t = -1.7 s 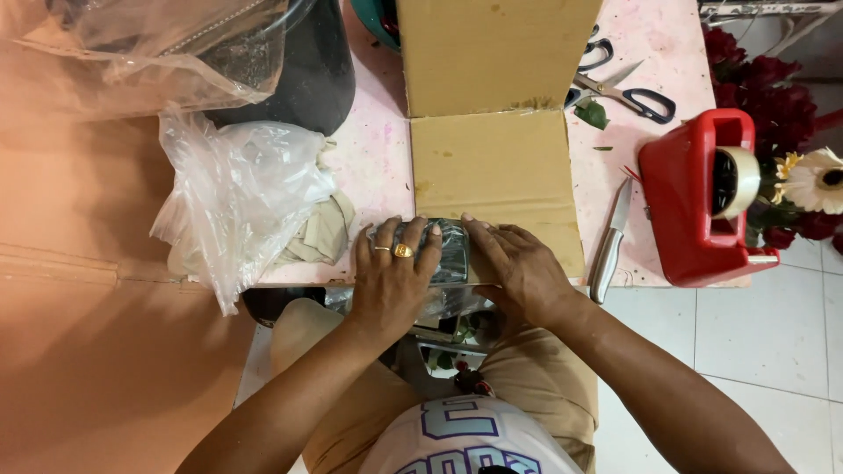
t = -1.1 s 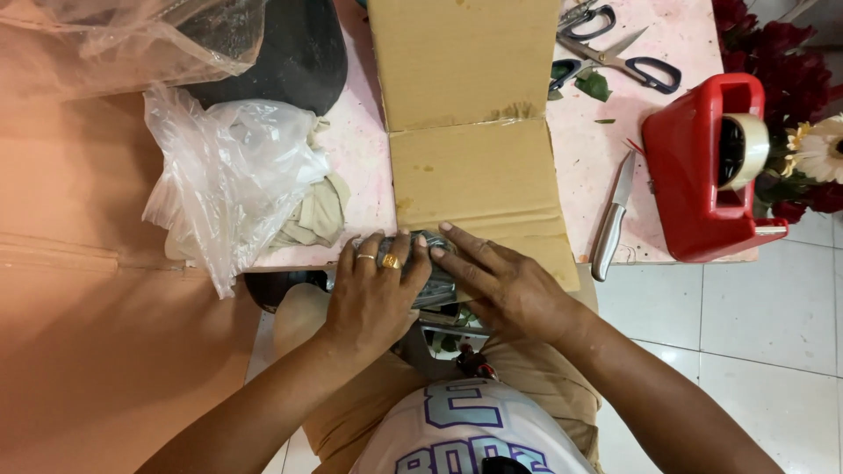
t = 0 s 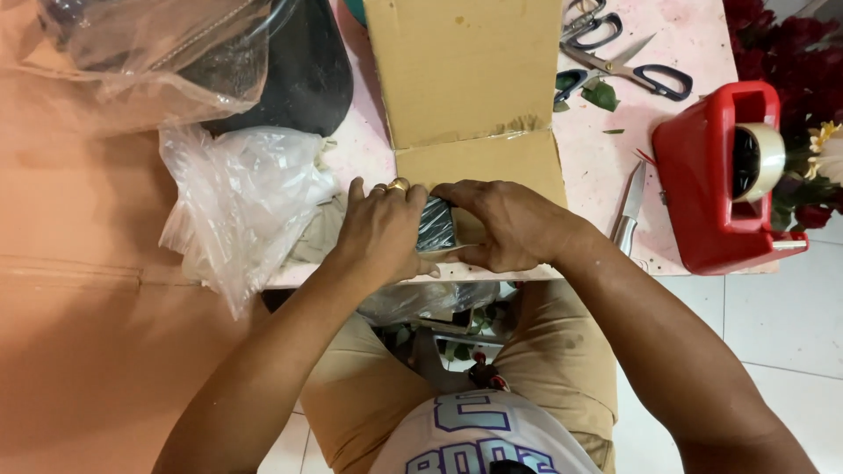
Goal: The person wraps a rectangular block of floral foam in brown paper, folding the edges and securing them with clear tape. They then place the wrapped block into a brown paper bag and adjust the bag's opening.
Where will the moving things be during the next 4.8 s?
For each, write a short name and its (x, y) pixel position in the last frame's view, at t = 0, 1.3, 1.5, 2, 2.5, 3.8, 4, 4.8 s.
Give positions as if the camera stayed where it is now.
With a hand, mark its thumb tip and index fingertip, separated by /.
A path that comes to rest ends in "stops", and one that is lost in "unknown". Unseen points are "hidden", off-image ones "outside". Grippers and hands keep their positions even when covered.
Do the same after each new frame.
creased brown cardboard sheet: (474, 145) (498, 176) (499, 174) (499, 180) (493, 184) (491, 184) (492, 177) (496, 155)
plastic-wrapped floral foam block: (411, 224) (405, 253) (406, 253) (408, 252) (406, 256) (407, 253) (404, 249) (401, 210)
steel knife: (630, 211) (481, 179) (456, 193) hidden hidden hidden (602, 174) (627, 199)
left hand: (427, 266)/(414, 205) (390, 276)/(450, 201) (387, 281)/(432, 188) (382, 284)/(426, 185) (396, 301)/(424, 192) (405, 303)/(435, 207) (405, 286)/(428, 218) (419, 244)/(437, 187)
right hand: (448, 258)/(432, 194) (517, 219)/(467, 208) (479, 227)/(438, 231) (491, 241)/(458, 243) (539, 256)/(488, 239) (701, 238)/(669, 203) (644, 222)/(615, 176) (446, 224)/(439, 192)

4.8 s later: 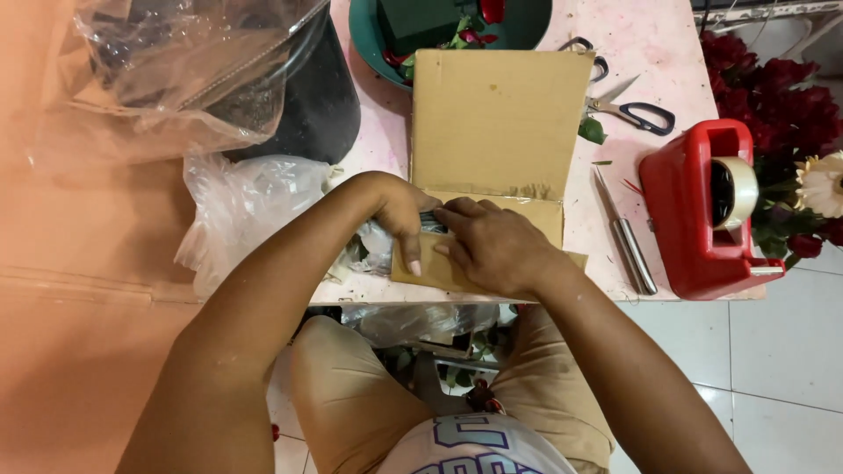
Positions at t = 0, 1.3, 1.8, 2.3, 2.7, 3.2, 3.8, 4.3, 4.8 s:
creased brown cardboard sheet: (490, 184) (487, 192) (485, 217) (480, 198) (484, 199) (482, 189) (491, 197) (497, 247) (502, 270)
plastic-wrapped floral foam block: (402, 234) hidden hidden hidden (385, 244) hidden hidden hidden hidden
left hand: (417, 266)/(436, 213) (432, 290)/(421, 215) (422, 299)/(427, 240) (439, 300)/(430, 231) (437, 274)/(429, 206) (429, 248)/(429, 193) (419, 254)/(434, 204) (395, 270)/(427, 252) (391, 251)/(431, 256)
right hand: (442, 248)/(437, 218) (449, 294)/(442, 224) (454, 322)/(440, 249) (442, 292)/(441, 223) (457, 267)/(451, 219) (452, 242)/(456, 203) (448, 267)/(458, 213) (453, 326)/(491, 273) (468, 338)/(463, 281)

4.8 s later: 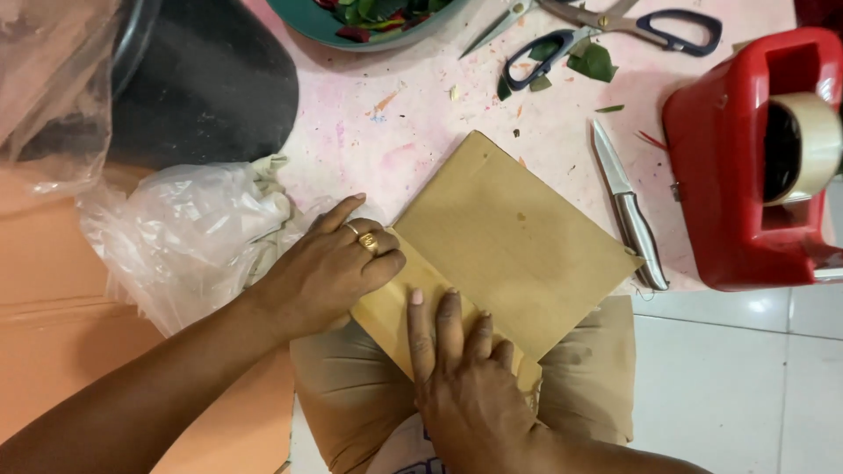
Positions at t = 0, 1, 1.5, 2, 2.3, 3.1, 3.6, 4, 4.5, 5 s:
creased brown cardboard sheet: (472, 276) (457, 296) (440, 318) (436, 335) (419, 338) (425, 346) (408, 326) (405, 297) (399, 295) (381, 307)
plastic-wrapped floral foam block: hidden (338, 234) (337, 233) (340, 234) (316, 247) (366, 221) (374, 179) (360, 154) (359, 154) (352, 156)
steel knife: (628, 204) (628, 204) (628, 204) (628, 204) (628, 204) (628, 204) (628, 204) (628, 204) (616, 191) (396, 269)
left hand: (335, 266)/(383, 267) (390, 292)/(320, 242) (418, 254)/(344, 231) (398, 283)/(334, 252) (357, 279)/(355, 279) (406, 279)/(336, 245) (396, 245)/(339, 203) (386, 221)/(316, 165) (382, 223)/(306, 147) (379, 228)/(291, 129)
right hand: (432, 361)/(420, 297) (404, 356)/(438, 282) (379, 367)/(414, 304) (337, 400)/(397, 291) (292, 446)/(334, 318) (510, 334)/(578, 275) (480, 311)/(526, 263) (476, 273)/(504, 224) (612, 232)/(624, 186) (392, 286)/(395, 237)

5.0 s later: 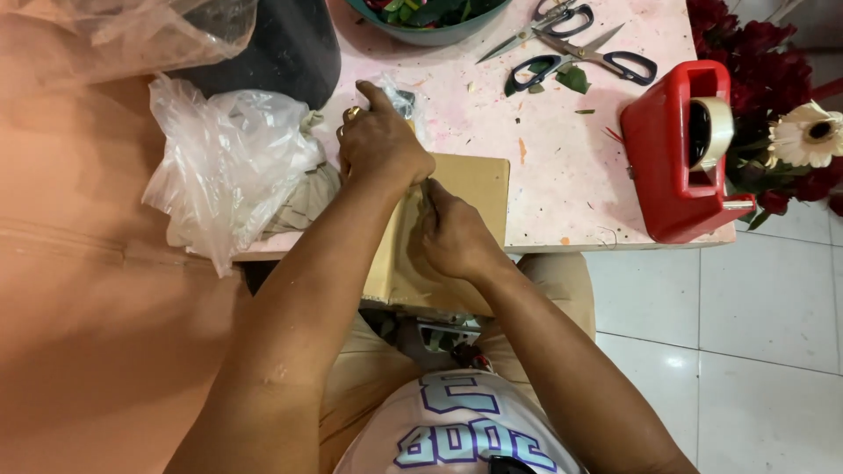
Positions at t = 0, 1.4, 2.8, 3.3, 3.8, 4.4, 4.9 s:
creased brown cardboard sheet: (402, 244) (409, 231) (386, 239) (377, 248) (344, 214) (328, 195) (363, 235)
square taped cardboard piece: hidden hidden (435, 244) (435, 244) (461, 183) (515, 154) (505, 156)
plastic-wrapped floral foam block: (400, 108) (401, 104) (403, 103) (399, 105) (359, 99) (329, 71) (366, 116)
steel knife: (429, 198) (395, 262) (430, 349) (570, 137) (586, 149) stops
left hand: (411, 172)/(354, 79) (411, 172)/(364, 72) (408, 165)/(362, 70) (410, 170)/(346, 65) (375, 155)/(330, 117) (349, 129)/(328, 109) (349, 175)/(344, 132)
right hand: (428, 207)/(426, 178) (396, 306)/(405, 238) (461, 396)/(412, 327) (535, 183)/(553, 147) (482, 176)/(498, 173) (551, 132)/(594, 83) (367, 230)/(402, 105)

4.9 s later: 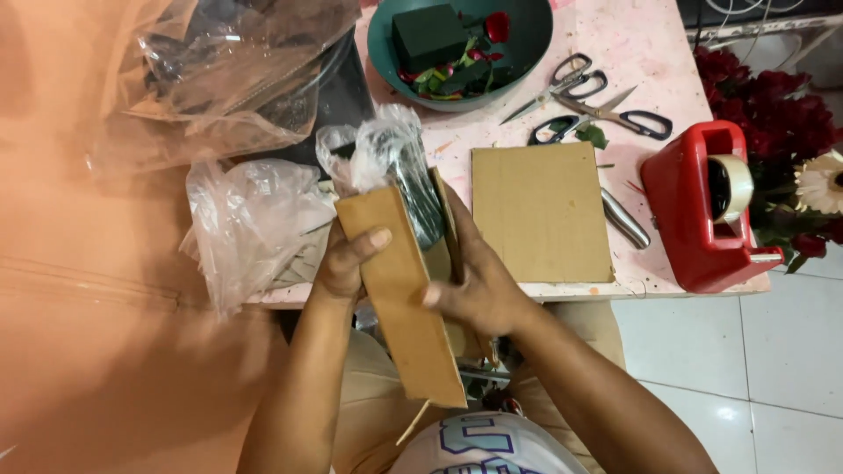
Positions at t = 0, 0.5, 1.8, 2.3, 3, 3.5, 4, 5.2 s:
creased brown cardboard sheet: (406, 292) (420, 303) (403, 269) (404, 301) (426, 295) (416, 296) (388, 323) (401, 310)
plastic-wrapped floral foam block: (406, 184) (414, 205) (371, 187) (382, 207) (416, 210) (503, 135) (616, 67) (656, 29)
left hand: (391, 236)/(386, 197) (433, 249)/(403, 228) (443, 223)/(391, 184) (405, 228)/(372, 214) (377, 199)/(392, 202) (353, 261)/(358, 259) (329, 266)/(337, 266) (327, 254)/(352, 242)
right hand: (415, 294)/(441, 179) (411, 287)/(448, 201) (388, 300)/(445, 193) (390, 287)/(430, 205) (407, 218)/(451, 195) (489, 170)/(512, 125) (592, 100)/(644, 61) (614, 50)/(680, 31)

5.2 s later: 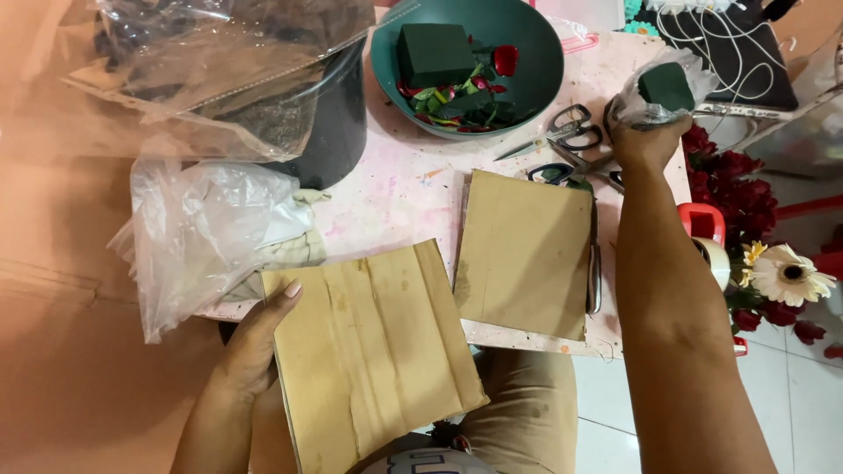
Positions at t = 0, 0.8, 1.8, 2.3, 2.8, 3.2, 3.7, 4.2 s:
creased brown cardboard sheet: (373, 355) (359, 345) (336, 378) (354, 358) (349, 359) (355, 349) (322, 370) (307, 383)
square taped cardboard piece: (524, 254) (521, 271) (487, 304) (491, 300) (497, 293) (497, 293) (497, 293) (485, 283)
left hand: (299, 285)/(326, 269) (304, 269)/(316, 265) (260, 323)/(262, 322) (283, 304)/(285, 297) (285, 307)/(286, 300) (281, 310)/(286, 293) (203, 359)/(211, 322) (222, 344)/(222, 333)
right hand: (614, 111)/(676, 106) (499, 231)/(529, 180) (495, 359)/(489, 363) (506, 371)/(490, 357) (465, 393)/(464, 352) (468, 372)/(477, 336) (445, 403)/(424, 384) (470, 385)/(488, 339)

